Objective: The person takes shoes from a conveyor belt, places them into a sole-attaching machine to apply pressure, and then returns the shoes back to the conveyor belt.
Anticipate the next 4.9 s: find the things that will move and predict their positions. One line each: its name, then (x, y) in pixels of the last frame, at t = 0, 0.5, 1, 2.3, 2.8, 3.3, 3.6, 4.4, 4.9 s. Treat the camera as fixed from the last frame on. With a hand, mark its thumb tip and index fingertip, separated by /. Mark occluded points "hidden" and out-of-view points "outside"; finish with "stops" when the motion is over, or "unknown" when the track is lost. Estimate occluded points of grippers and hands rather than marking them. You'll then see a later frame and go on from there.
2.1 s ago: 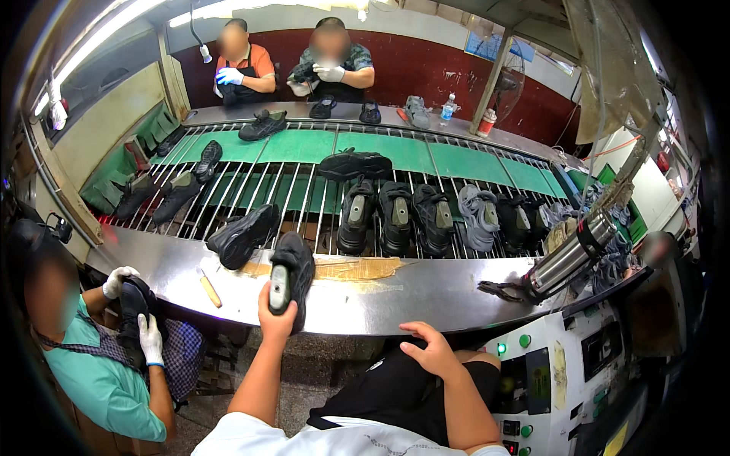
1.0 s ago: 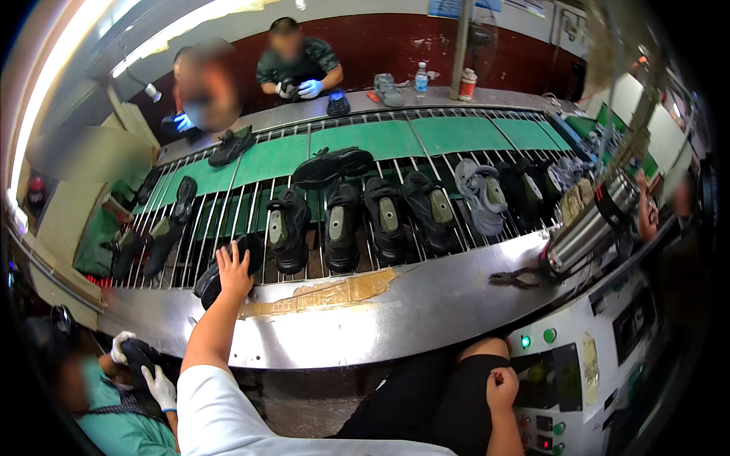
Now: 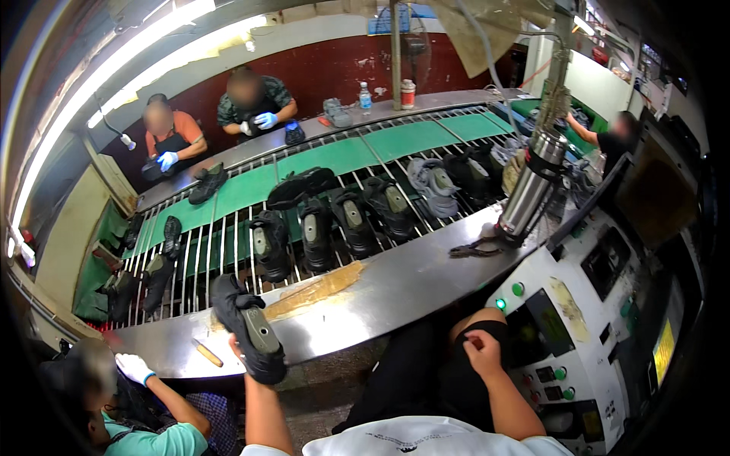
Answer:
black sneaker on green last: (249, 327) (547, 330) (635, 270) (612, 255) hidden hidden hidden hidden hidden
black sneaker on green last: hidden hidden hidden (659, 341) (665, 334) (644, 377) (525, 339) (254, 312) (252, 263)
left hand: (231, 332)/(251, 313) (452, 346)/(449, 345) (392, 317)/(390, 326) (500, 301)/(504, 304) (392, 340)/(398, 339) (462, 384)/(467, 369) (423, 381)/(440, 345) (255, 326)/(242, 327) (253, 265)/(242, 266)
right hand: (468, 342)/(469, 336) (572, 338)/(538, 309) (638, 261)/(655, 259) (648, 347)/(664, 343) (657, 344)/(672, 347) (626, 379)/(630, 383) (493, 383)/(497, 357) (457, 367)/(457, 361) (404, 326)/(400, 325)

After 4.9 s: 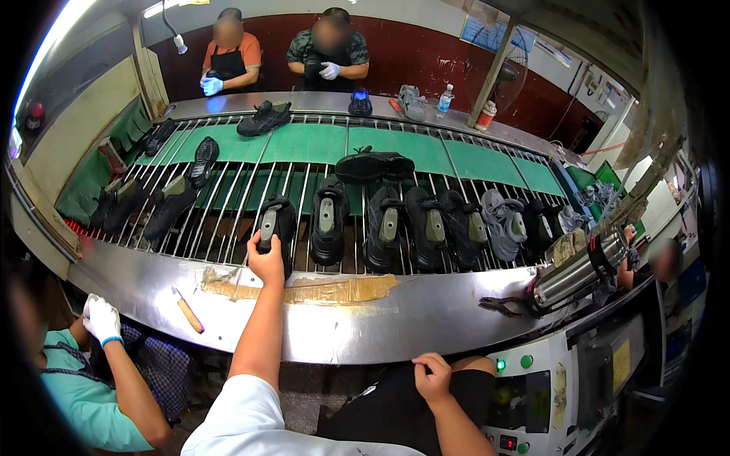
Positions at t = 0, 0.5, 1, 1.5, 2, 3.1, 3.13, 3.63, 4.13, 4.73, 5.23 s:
black sneaker on green last: (623, 373) (623, 373) (623, 373) (623, 373) (623, 373) (623, 373) (623, 373) (623, 373) (623, 373) (623, 373) (618, 356)
black sneaker on green last: (274, 234) (278, 222) (281, 221) (287, 217) (287, 215) (327, 227) stops
black sneaker on green last: (374, 165) (374, 165) (374, 165) (367, 166) (374, 163) hidden hidden (608, 447) hidden hidden hidden
left hand: (274, 237)/(261, 233) (272, 236)/(263, 221) (281, 241)/(267, 225) (282, 246)/(269, 228) (284, 243)/(268, 229) (374, 294)/(368, 298) (381, 299)/(375, 304) (401, 322)/(386, 318) (484, 394)/(480, 395) (498, 436)/(493, 436) (372, 315)/(372, 324)
right hand: (420, 362)/(417, 361) (395, 338)/(394, 337) (413, 205)/(415, 189) (394, 181)/(387, 150) (392, 173)/(382, 148) unknown

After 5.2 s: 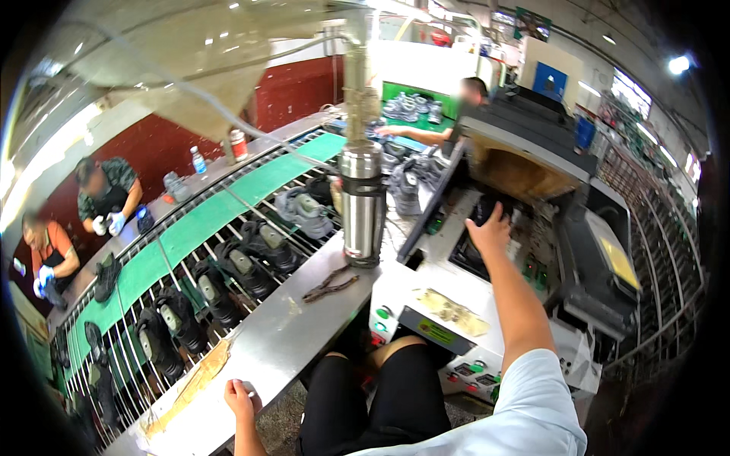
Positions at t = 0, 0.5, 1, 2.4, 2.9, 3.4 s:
black sneaker on green last: (485, 225) (511, 244) (255, 411) (130, 359) (144, 350) (164, 349)
left hand: (239, 379)/(247, 385) (255, 374)/(258, 379) (251, 419)/(252, 378) (143, 362)/(132, 364) (167, 376)/(146, 376) (189, 386)/(167, 380)
right hand: (471, 226)/(502, 209) (479, 268)/(514, 257) (315, 411)/(304, 380) outside unknown

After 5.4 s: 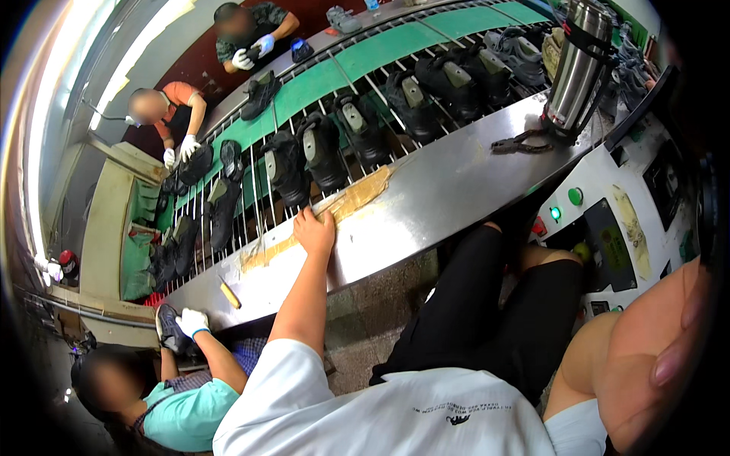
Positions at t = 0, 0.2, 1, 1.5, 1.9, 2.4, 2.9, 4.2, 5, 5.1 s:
black sneaker on green last: hidden hidden hidden hidden hidden hidden (423, 228) (327, 257) stops
black sneaker on green last: hidden hidden hidden hidden (264, 197) (264, 197) (264, 197) (275, 184) (308, 285) (391, 297)
left hand: (326, 213)/(308, 208) (327, 214)/(308, 209) (320, 212)/(306, 209) (322, 226)/(310, 220) (333, 246)/(323, 240) (400, 260)/(392, 250) (375, 294)/(375, 256) (278, 196)/(271, 173) (296, 318)/(347, 291) (384, 331)/(420, 318)

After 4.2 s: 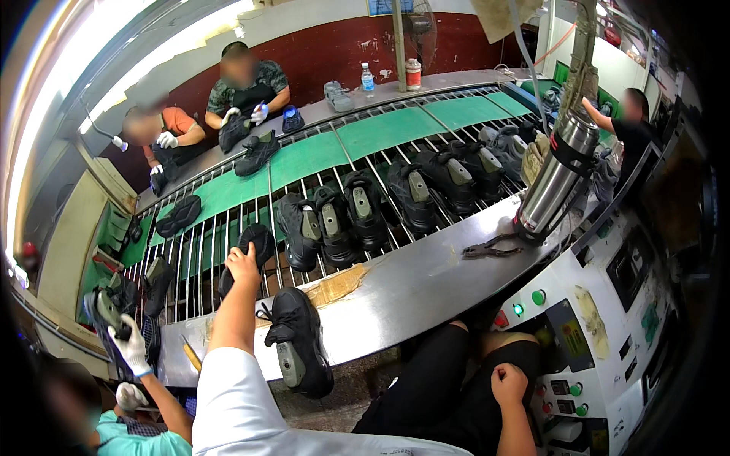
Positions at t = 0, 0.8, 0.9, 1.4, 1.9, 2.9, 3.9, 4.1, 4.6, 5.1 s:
black sneaker on green last: (298, 341) (298, 341) (298, 341) (291, 345) (272, 309) (260, 246) (282, 242) stops
black sneaker on green last: (248, 258) (288, 377) (364, 390) (498, 390) (438, 390) (444, 381) hidden (673, 347) hidden hidden
left hand: (249, 269)/(245, 245) (272, 402)/(321, 381) (355, 418)/(387, 406) (311, 386)/(262, 375) (297, 332)/(260, 325) (279, 277)/(253, 270) (373, 324)/(373, 320) (356, 312)/(350, 302) (480, 347)/(481, 346) (565, 414)/(562, 416)
right hand: (495, 372)/(497, 372) (451, 392)/(448, 353) (459, 412)/(428, 365) (530, 387)/(491, 371) (465, 396)/(445, 387) (437, 392)/(427, 375) unknown

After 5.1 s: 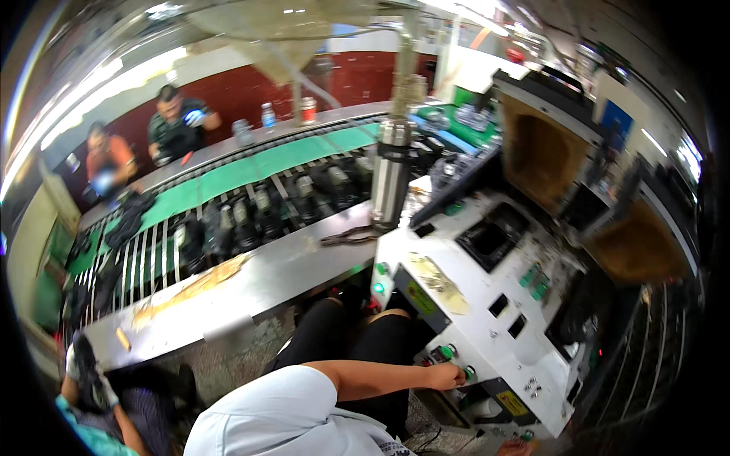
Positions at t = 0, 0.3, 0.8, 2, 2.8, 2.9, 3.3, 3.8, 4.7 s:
black sneaker on green last: (123, 229) (123, 229) (123, 229) (125, 222) (136, 242) (137, 258) (206, 276) (432, 275) (498, 221)
left hand: (456, 381)/(456, 384) (372, 333)/(374, 333) (183, 334)/(188, 330) (122, 252)/(112, 232) (117, 260)/(120, 264) (118, 279)/(124, 281) (212, 320)/(228, 321) (278, 310)/(280, 311) (237, 301)/(238, 304)
right hand: (520, 438)/(524, 436) (443, 404)/(442, 407) (326, 331)/(329, 329) (284, 302)/(285, 299) (264, 289)/(263, 285) (264, 289)/(263, 285) (246, 299)/(245, 283) (455, 289)/(436, 272) (485, 238)/(507, 233)

